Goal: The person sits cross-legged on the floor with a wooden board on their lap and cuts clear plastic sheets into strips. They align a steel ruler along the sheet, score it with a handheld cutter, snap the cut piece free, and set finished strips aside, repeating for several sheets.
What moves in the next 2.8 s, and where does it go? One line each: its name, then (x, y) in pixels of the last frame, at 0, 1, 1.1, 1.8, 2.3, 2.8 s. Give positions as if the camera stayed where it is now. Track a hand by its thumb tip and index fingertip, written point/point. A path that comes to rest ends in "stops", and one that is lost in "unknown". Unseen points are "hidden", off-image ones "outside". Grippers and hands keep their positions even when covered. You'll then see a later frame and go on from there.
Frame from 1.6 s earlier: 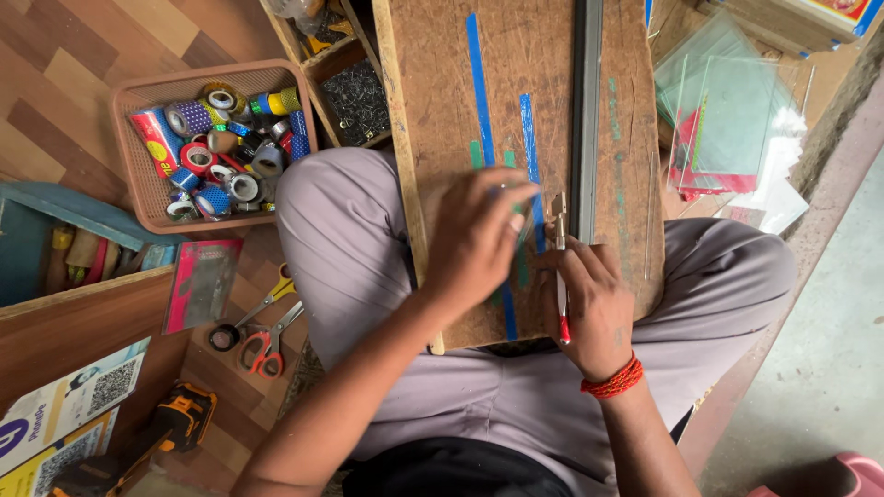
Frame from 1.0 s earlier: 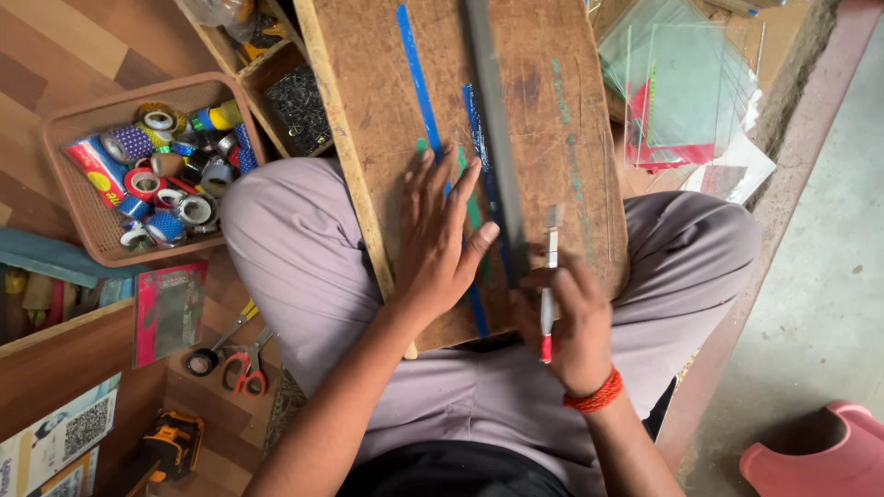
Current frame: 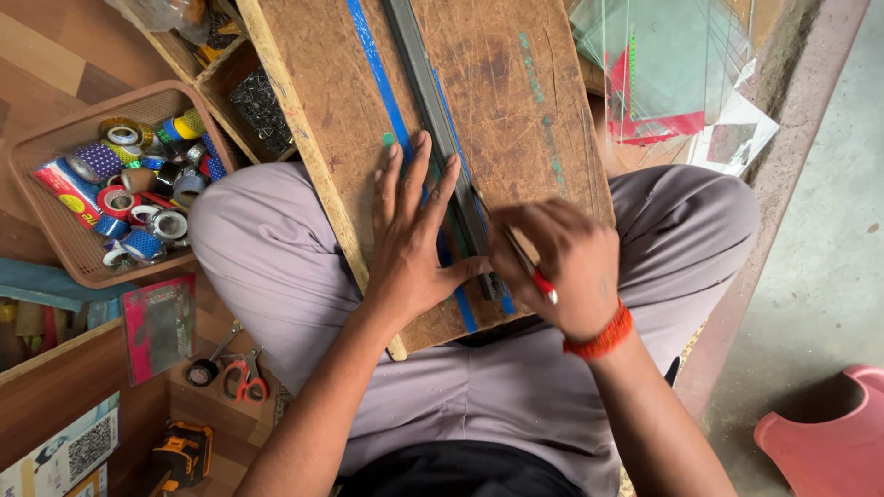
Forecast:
glass cutter with red end: (517, 250) (529, 293) (533, 290) (570, 254) (558, 261) (542, 250)
long grey steel ruler: (442, 142) (444, 141) (445, 140) (437, 111) (456, 102) (447, 110)
left hand: (500, 265)/(454, 156) (505, 267)/(455, 160) (505, 269)/(455, 157) (449, 257)/(425, 174) (441, 257)/(412, 183) (439, 263)/(413, 189)
right hand: (498, 242)/(498, 222) (505, 282)/(505, 267) (504, 284)/(510, 262) (536, 244)/(557, 226) (520, 244)/(539, 234) (493, 255)/(527, 253)

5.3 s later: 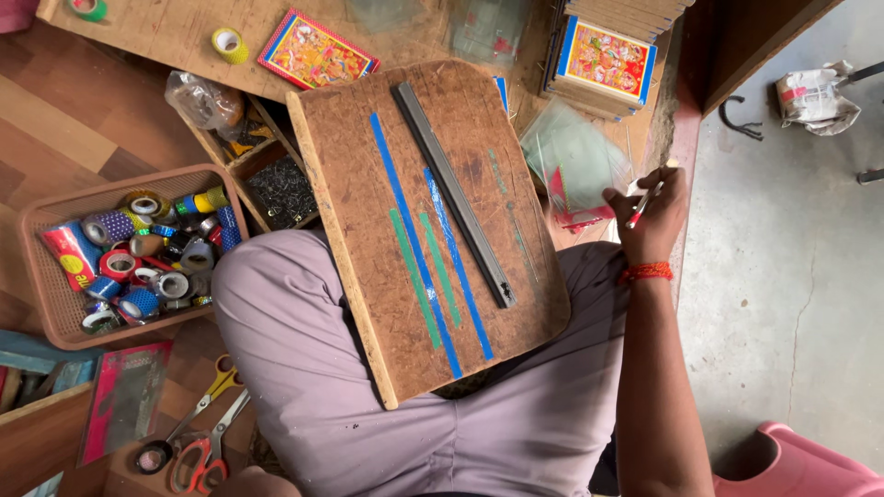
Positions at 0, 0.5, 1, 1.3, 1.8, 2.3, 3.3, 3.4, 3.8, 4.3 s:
glass cutter with red end: (649, 197) (525, 278) (445, 332) (591, 241) (604, 191) (520, 291) (507, 367) (495, 364) (473, 341) (442, 246)
long grey steel ruler: (454, 195) (454, 195) (454, 195) (454, 195) (454, 195) (450, 179) (409, 247) stops
clear rectangular sheet: (421, 269) (417, 282) (404, 269) (398, 275) (401, 294) (396, 292) (377, 317) (376, 319) (382, 317) (390, 309)
clear sheet with red border: (580, 182) (580, 182) (580, 182) (580, 182) (586, 178) (591, 166) stops
right hand: (612, 192)/(652, 184) (503, 281)/(521, 269) (447, 324)/(436, 315) (554, 244)/(580, 216) (573, 216)/(600, 179) (503, 282)/(517, 269) (487, 358)/(483, 336) (480, 358)/(479, 337) (460, 338)/(461, 321) (429, 249)/(433, 232)

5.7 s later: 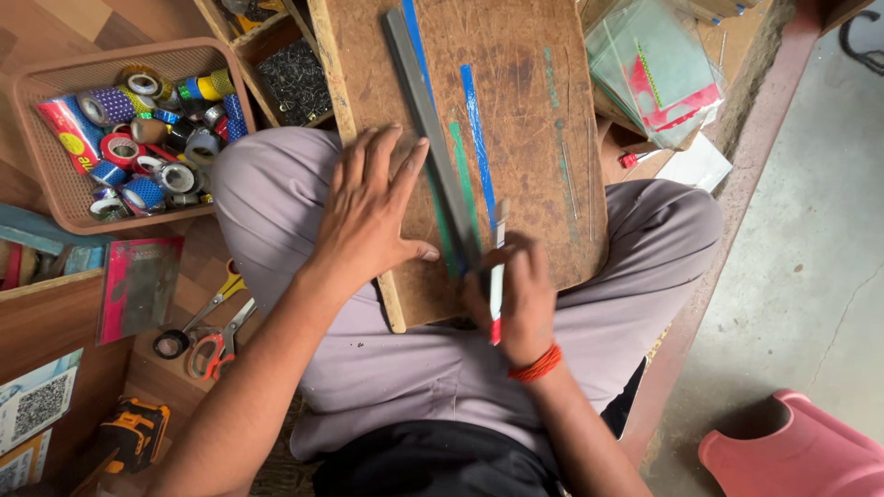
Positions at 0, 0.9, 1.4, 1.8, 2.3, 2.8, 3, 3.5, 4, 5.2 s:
glass cutter with red end: (497, 273) (495, 274) (582, 257) (572, 245) (512, 247) (539, 256) (570, 241) (541, 267) (535, 275) (530, 271)
long grey steel ruler: (435, 145) (486, 113) (486, 113) (502, 109) (511, 109) (507, 95) (512, 104) (466, 132) stops
clear rectangular sheet: (406, 214) (404, 217) (380, 199) (431, 202) (417, 199) (454, 189) (453, 189) (460, 192) stops
left hand: (430, 256)/(419, 138) (427, 238)/(417, 160) (361, 148)/(353, 146) (378, 206)/(362, 172) (348, 175)/(334, 147) (478, 199)/(483, 145) (478, 202)/(476, 142) (501, 249)/(477, 141) stops
right hand: (472, 271)/(491, 258) (460, 280)/(483, 280) (544, 253)/(554, 249) (544, 243)/(558, 238) (492, 248)/(497, 240) (522, 246)/(524, 230) (548, 239)/(552, 225) (507, 274)/(524, 249) (526, 274)/(528, 254) (515, 264)/(516, 244)

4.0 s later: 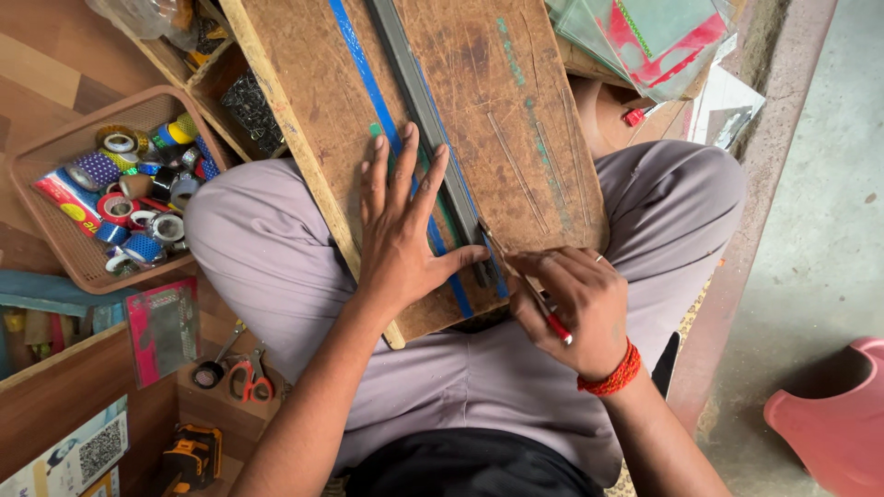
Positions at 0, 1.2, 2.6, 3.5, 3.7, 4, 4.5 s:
glass cutter with red end: (525, 283) (515, 284) (517, 246) (555, 155) (586, 149) (713, 36) (751, 29)
long grey steel ruler: (434, 138) (431, 133) (432, 99) stops
clear rectangular sheet: (431, 207) (430, 207) (424, 230) outside outside outside outside
left hand: (489, 254)/(441, 146) (492, 255)/(441, 147) (429, 256)/(388, 203) outside outside outside (404, 60)/(395, 28)
right hand: (515, 283)/(515, 262) (499, 278)/(497, 255) (478, 261)/(501, 263) (528, 168)/(538, 156) (558, 153)/(569, 146) (623, 88)/(693, 32) (639, 103)/(730, 22)

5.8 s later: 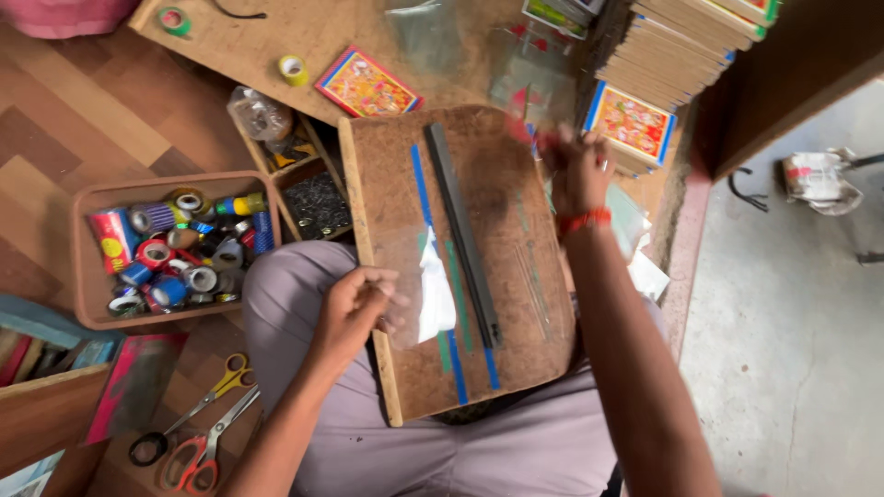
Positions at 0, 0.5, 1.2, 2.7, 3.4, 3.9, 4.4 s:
glass cutter with red end: (594, 149) (596, 151) (530, 334) (491, 389) (462, 273) (457, 258) (488, 379)
long grey steel ruler: (464, 235) (464, 235) (464, 237) (428, 264) (427, 249) stops
clear rectangular sheet: (412, 287) (405, 282) (416, 311) (410, 326) (406, 312) stops
left hand: (387, 288)/(396, 281) (403, 297)/(380, 255) (452, 341)/(455, 322) (451, 360)/(437, 271) stops
right hand: (571, 128)/(587, 131) (566, 144)/(583, 139) (498, 338)/(512, 335) (477, 383)/(482, 363) (448, 270)/(455, 254) (444, 253)/(450, 251) (466, 371)/(473, 357)

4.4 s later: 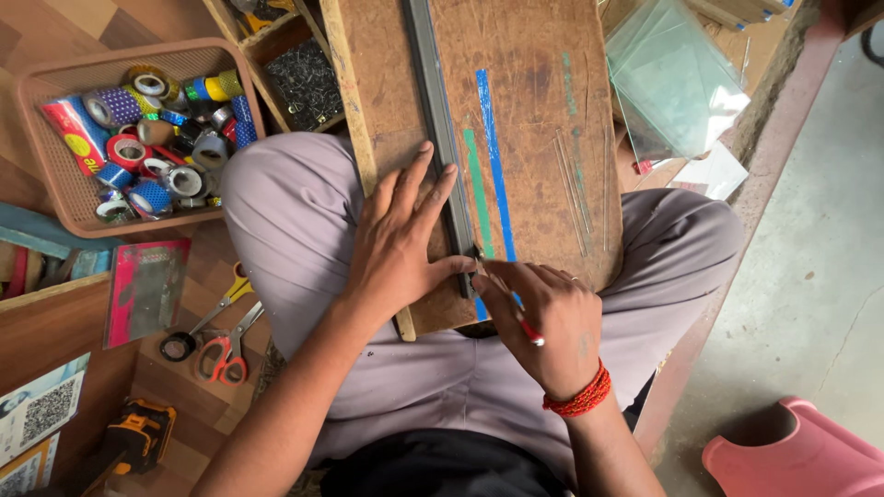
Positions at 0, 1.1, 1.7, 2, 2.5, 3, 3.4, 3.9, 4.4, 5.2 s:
glass cutter with red end: (508, 297) (519, 280) (509, 273) (507, 273) (513, 277) (540, 236) (544, 250) (521, 250) (528, 248) (528, 288)
long grey steel ruler: (441, 141) (478, 98) (478, 98) (478, 98) (478, 98) (478, 118) (495, 99) (502, 102) (503, 106) (474, 144)
clear rectangular sheet: (418, 221) (419, 213) (421, 216) (416, 219) (415, 220) (430, 218) (448, 226) (428, 225) (460, 205) (458, 222)
left hand: (467, 267)/(448, 169) (437, 247)/(442, 124) (439, 232)/(438, 156) (437, 238)/(429, 163) (430, 221)/(420, 166) (368, 197)/(358, 187) (397, 208)/(384, 195) (369, 198)/(351, 181) (476, 221)/(490, 166) (505, 264)/(483, 165)
right hand: (484, 287)/(492, 271) (493, 273)/(497, 261) (470, 271)/(491, 269) (466, 280)/(491, 274) (482, 278)/(495, 278) (512, 236)/(531, 231) (521, 241)/(527, 235) (503, 247)/(505, 232) (517, 252)/(514, 232) (504, 293)/(513, 270)

